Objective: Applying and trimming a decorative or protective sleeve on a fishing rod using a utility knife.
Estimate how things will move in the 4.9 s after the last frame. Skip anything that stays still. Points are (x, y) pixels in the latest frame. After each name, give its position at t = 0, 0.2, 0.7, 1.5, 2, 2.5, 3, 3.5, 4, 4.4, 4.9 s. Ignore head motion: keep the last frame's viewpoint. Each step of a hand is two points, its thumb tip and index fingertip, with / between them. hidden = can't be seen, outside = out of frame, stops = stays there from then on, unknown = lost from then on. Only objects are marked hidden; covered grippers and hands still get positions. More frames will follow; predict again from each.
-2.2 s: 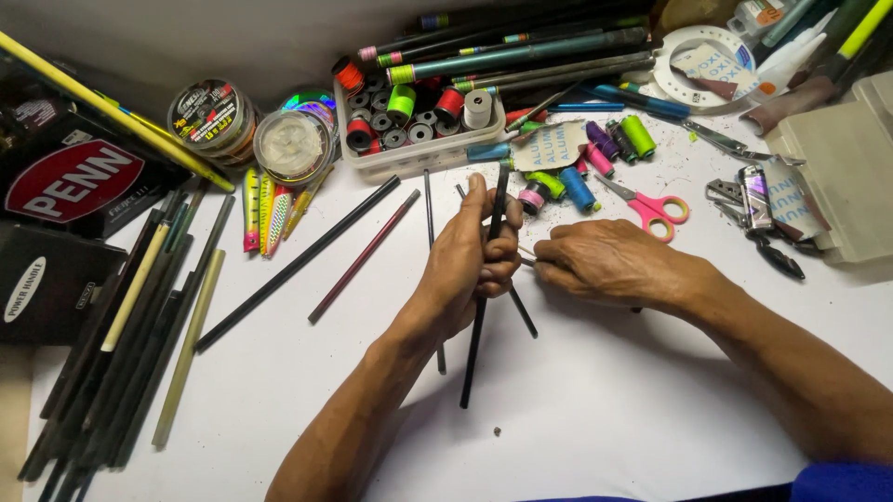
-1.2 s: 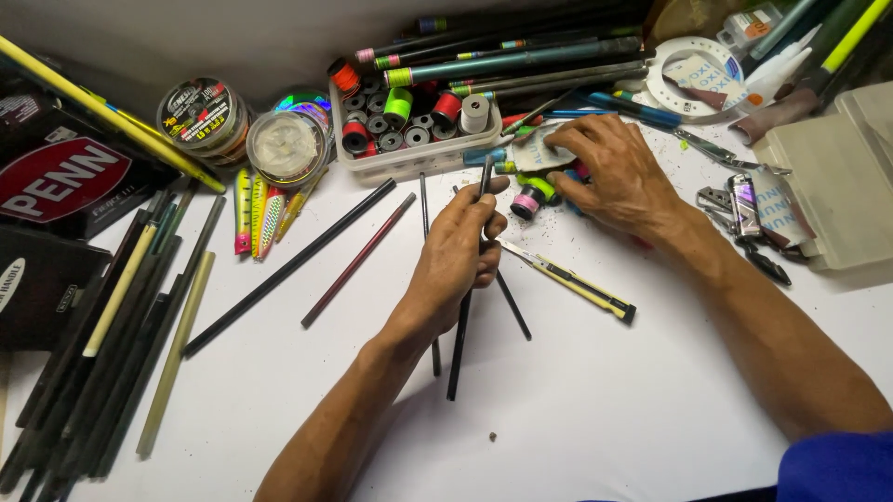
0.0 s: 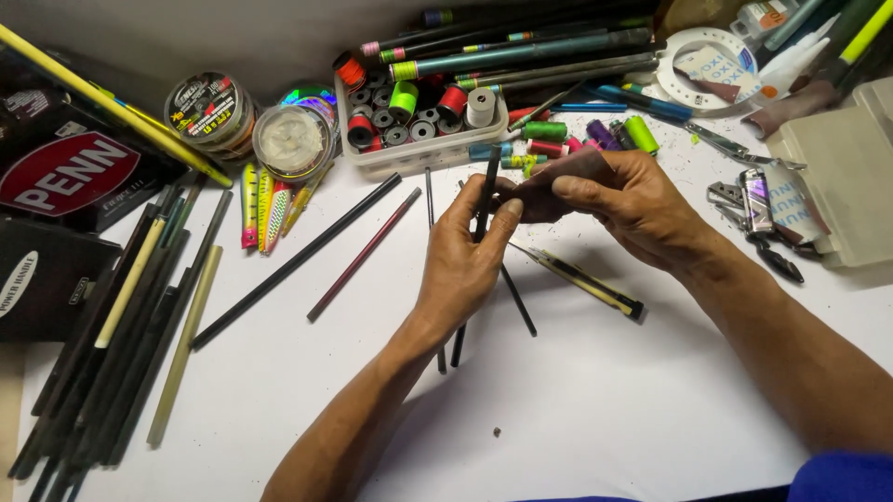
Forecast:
black fishing rod section: (474, 258) (472, 261) (467, 255) (484, 307) stops
sandpaper piece with printed backing: (558, 187) (556, 188) (551, 209) (548, 200) (549, 196) (552, 192) (558, 190) (563, 187) (562, 191) (551, 203) (550, 201)
left hand: (514, 198)/(518, 190) (514, 200)/(515, 191) (515, 193)/(505, 182) (515, 217)/(524, 179) (519, 223)/(527, 180) (523, 220)/(534, 176) (520, 218)/(542, 186) (527, 224)/(546, 188) (525, 225)/(549, 196) (518, 228)/(544, 201) (520, 223)/(546, 192)
right hand: (549, 185)/(530, 170) (547, 193)/(523, 172) (556, 216)/(539, 208) (542, 206)/(517, 185) (539, 204)/(518, 190) (542, 198)/(522, 183) (547, 192)/(528, 180) (551, 186)/(531, 173) (551, 189)/(531, 176) (542, 205)/(520, 195) (545, 205)/(528, 194)

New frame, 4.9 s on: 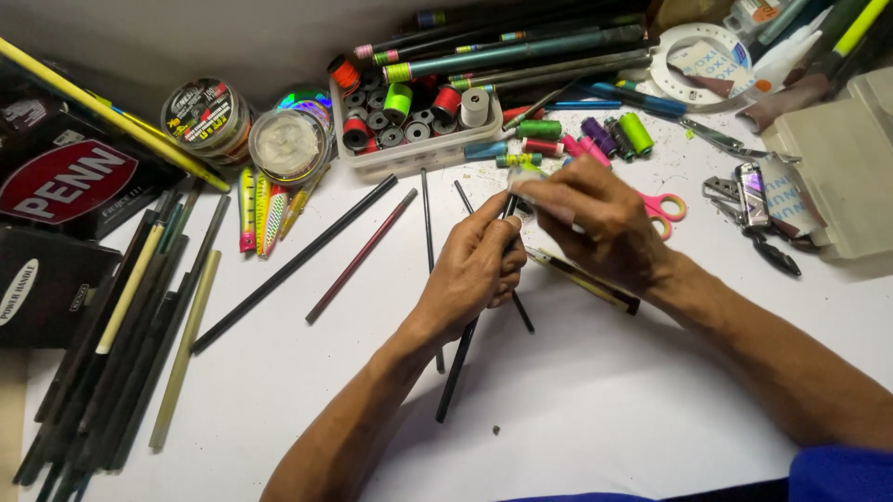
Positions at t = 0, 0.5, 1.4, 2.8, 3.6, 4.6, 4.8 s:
sandpaper piece with printed backing: (541, 199) (548, 193) (547, 191) (553, 183) (554, 186) (551, 189) (555, 180)
right hand: (539, 204)/(521, 193) (535, 196)/(522, 181) (537, 198)/(519, 182) (539, 188)/(524, 174) (542, 188)/(527, 180) (535, 191)/(519, 180) (538, 177)/(521, 167)

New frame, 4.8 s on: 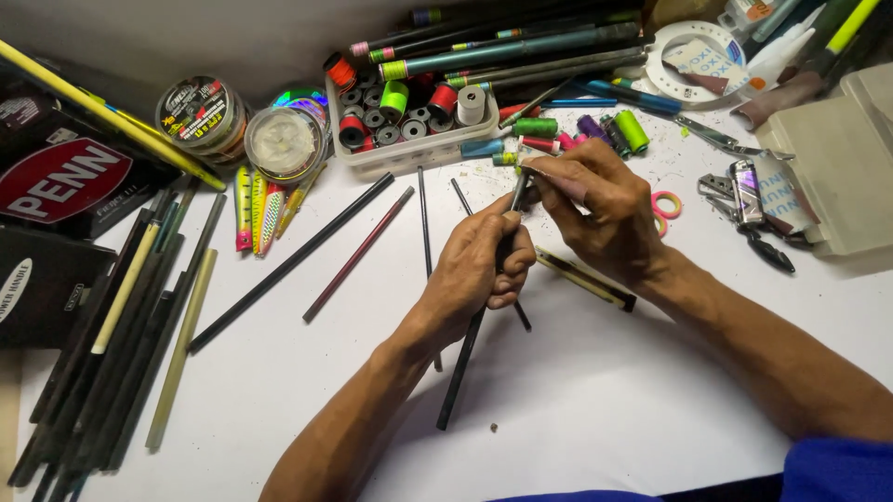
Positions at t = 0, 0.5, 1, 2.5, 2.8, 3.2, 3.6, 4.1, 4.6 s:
sandpaper piece with printed backing: (553, 177) (551, 183) (577, 173) (550, 188) (542, 201) (538, 206) (536, 206) (537, 203) (543, 199)
left hand: (511, 221)/(540, 198) (506, 215)/(535, 185) (504, 209)/(527, 173) stops
right hand: (535, 174)/(519, 164) (536, 181)/(522, 171) (552, 164)/(540, 153) (537, 185)/(521, 178) (533, 202)/(517, 191) (526, 207)/(512, 194) (525, 202)/(509, 195) (523, 203)/(506, 195) (529, 199)/(512, 189)

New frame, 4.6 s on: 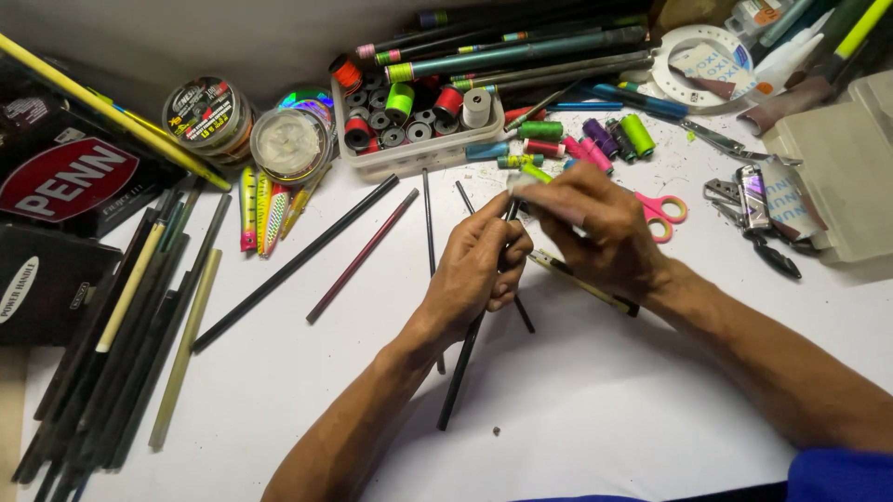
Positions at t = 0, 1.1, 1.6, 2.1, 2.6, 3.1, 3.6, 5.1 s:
sandpaper piece with printed backing: (547, 202) (540, 217) (541, 219) (546, 214) (542, 206) (546, 210) (543, 208) (554, 195)
left hand: (510, 225)/(530, 183) (505, 223)/(535, 200) (502, 218)/(533, 190) (505, 229)/(531, 202) (504, 225)/(532, 195) (507, 223)/(536, 191) (502, 219)/(533, 194) (510, 226)/(535, 186)
right hand: (532, 202)/(516, 192) (525, 213)/(508, 206) (524, 217)/(507, 209) (528, 212)/(514, 205) (526, 202)/(510, 198) (524, 203)/(512, 193) (531, 208)/(519, 206) (536, 190)/(522, 180)

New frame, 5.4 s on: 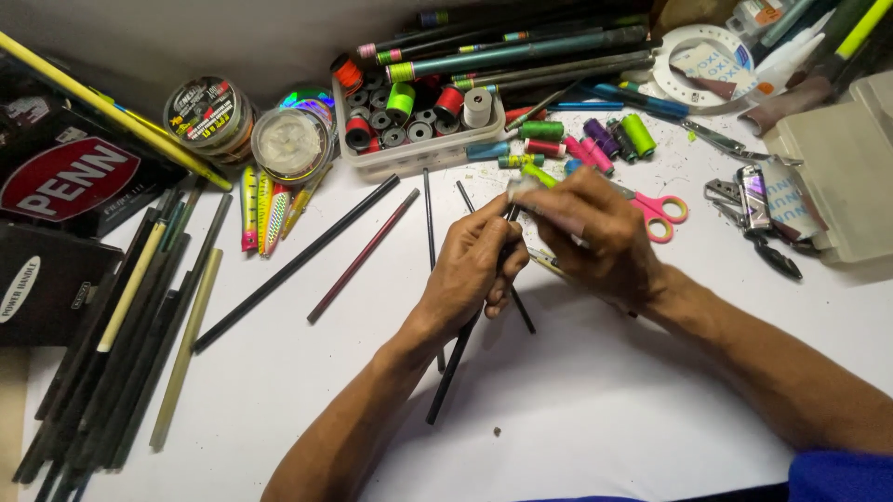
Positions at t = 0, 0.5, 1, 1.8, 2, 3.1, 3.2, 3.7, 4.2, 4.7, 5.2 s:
black fishing rod section: (477, 304) (476, 304) (476, 302) (472, 299) (475, 296) (476, 299) (478, 296) (479, 294) (477, 302) (479, 295) (497, 305)
sandpaper piece with printed backing: (546, 208) (540, 213) (538, 214) (545, 204) (545, 200) (546, 212) (558, 188) (573, 178) (560, 193) (606, 136) (564, 199)
left hand: (510, 227)/(534, 186) (513, 223)/(539, 189) (511, 228)/(526, 191) (507, 219)/(532, 184) (503, 220)/(525, 180) (516, 221)/(532, 172) (511, 224)/(527, 171) (511, 224)/(531, 173) (507, 219)/(527, 178) (511, 215)/(555, 183) (520, 200)/(549, 257)
right hand: (533, 205)/(518, 198) (530, 215)/(516, 207) (525, 211)/(510, 205) (533, 199)/(523, 191) (529, 202)/(517, 194) (533, 212)/(520, 202) (540, 187)/(523, 175) (558, 173)/(547, 162) (541, 190)/(526, 181) (597, 142)/(608, 77) (511, 189)/(519, 207)

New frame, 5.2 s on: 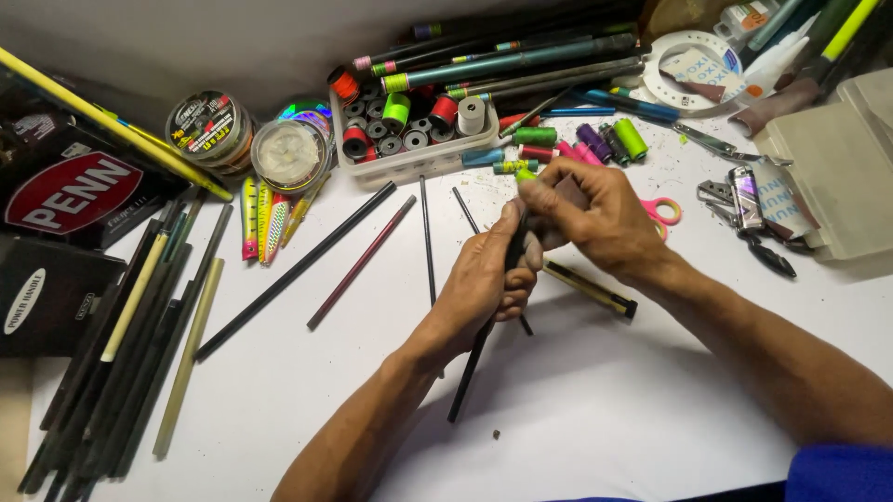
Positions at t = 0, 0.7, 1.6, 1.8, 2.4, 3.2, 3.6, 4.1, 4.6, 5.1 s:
black fishing rod section: (493, 307) (492, 304) (490, 303) (491, 304) (490, 296) (483, 303) (480, 302) (482, 307) (480, 303) (460, 289)
yellow and black utility knife: (578, 282) (578, 282) (578, 282) (578, 282) (578, 282) (578, 282) (578, 282) (578, 282) (578, 282) (546, 261)
sandpaper piece with printed backing: (555, 202) (559, 199) (546, 187) (545, 186) (565, 179) (566, 182) (549, 187) (561, 184) (580, 155) (586, 188)
left hand: (512, 204)/(542, 259) (512, 204)/(546, 245) (511, 213)/(528, 181) (512, 215)/(530, 183) (509, 210)/(528, 177) (513, 213)/(525, 182) (509, 212)/(520, 180) (512, 216)/(522, 186) (502, 212)/(523, 182) (486, 193)/(510, 179)
right hand: (503, 194)/(512, 211) (514, 183)/(517, 202) (531, 186)/(523, 178) (531, 184)/(525, 176) (555, 176)/(546, 164) (555, 170)/(540, 163) (549, 187)/(539, 176) (549, 172)/(539, 167) (572, 147)/(568, 144) (542, 272)/(545, 246)

